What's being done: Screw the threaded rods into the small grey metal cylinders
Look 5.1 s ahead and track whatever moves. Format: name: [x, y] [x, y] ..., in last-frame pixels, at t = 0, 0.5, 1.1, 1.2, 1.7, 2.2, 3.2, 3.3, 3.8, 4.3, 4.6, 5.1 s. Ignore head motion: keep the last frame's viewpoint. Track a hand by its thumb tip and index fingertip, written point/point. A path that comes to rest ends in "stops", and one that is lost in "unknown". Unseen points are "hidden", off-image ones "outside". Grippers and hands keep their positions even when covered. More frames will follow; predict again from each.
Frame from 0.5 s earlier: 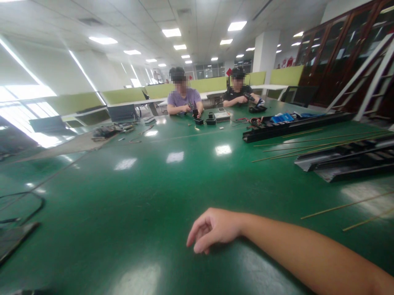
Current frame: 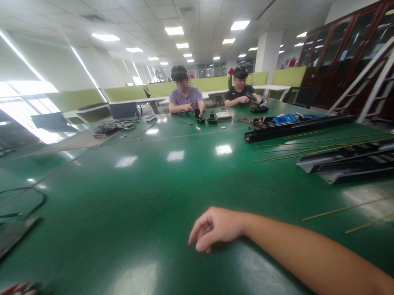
grey metal cylinder with threaded rod: hidden [134, 222] [195, 197] [196, 199] [199, 203] stops
right hand: [198, 255]/[190, 247] [204, 205]/[203, 199] [213, 203]/[206, 187] [212, 205]/[206, 189] [213, 207]/[205, 198] [207, 208]/[203, 204] [206, 206]/[205, 205] [206, 206]/[205, 205] stops

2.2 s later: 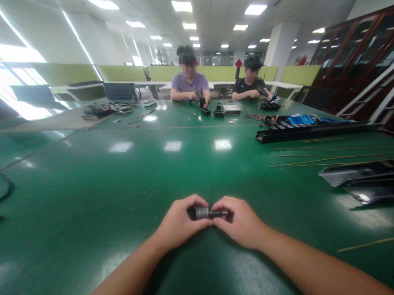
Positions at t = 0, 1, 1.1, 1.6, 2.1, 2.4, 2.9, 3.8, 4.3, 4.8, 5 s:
right hand: [216, 221]/[212, 216] [216, 219]/[214, 217] [216, 220]/[214, 218] [216, 219]/[215, 218] [217, 219]/[217, 219] stops

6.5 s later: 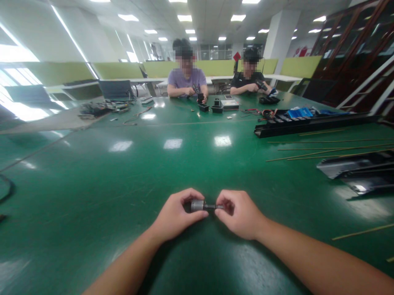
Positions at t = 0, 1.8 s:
left hand: [207, 212]/[204, 203] [201, 206]/[196, 197]

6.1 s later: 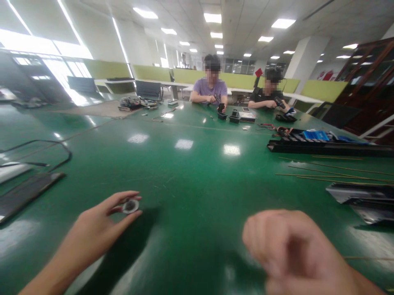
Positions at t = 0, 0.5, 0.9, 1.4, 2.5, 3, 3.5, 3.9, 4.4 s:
grey metal cylinder with threaded rod: [130, 206] [210, 195] [216, 200] stops
left hand: [140, 209]/[136, 197] [214, 203]/[219, 190] [215, 208]/[217, 199] [217, 209]/[220, 198] stops

